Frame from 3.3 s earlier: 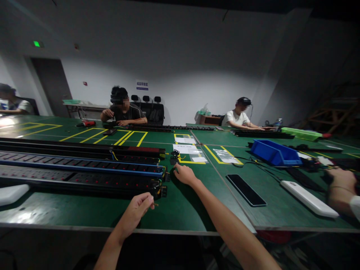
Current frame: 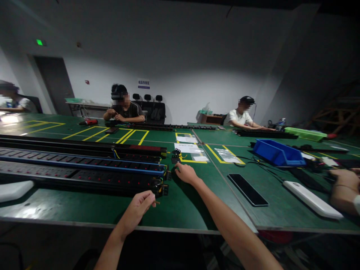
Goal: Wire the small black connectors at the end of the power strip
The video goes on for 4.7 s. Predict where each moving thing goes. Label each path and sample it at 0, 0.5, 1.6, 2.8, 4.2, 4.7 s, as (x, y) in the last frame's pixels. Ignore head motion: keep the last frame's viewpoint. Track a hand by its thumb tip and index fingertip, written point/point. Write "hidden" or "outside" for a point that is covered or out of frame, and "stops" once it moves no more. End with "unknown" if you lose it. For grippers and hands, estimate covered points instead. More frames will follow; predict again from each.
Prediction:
short thin wire piece: (158, 202) (158, 202) (158, 202) (164, 184) hidden hidden
left hand: (155, 194)/(154, 207) (156, 194)/(154, 207) (156, 194)/(154, 207) (163, 182)/(161, 187) (157, 161)/(157, 160) (159, 158)/(159, 159)

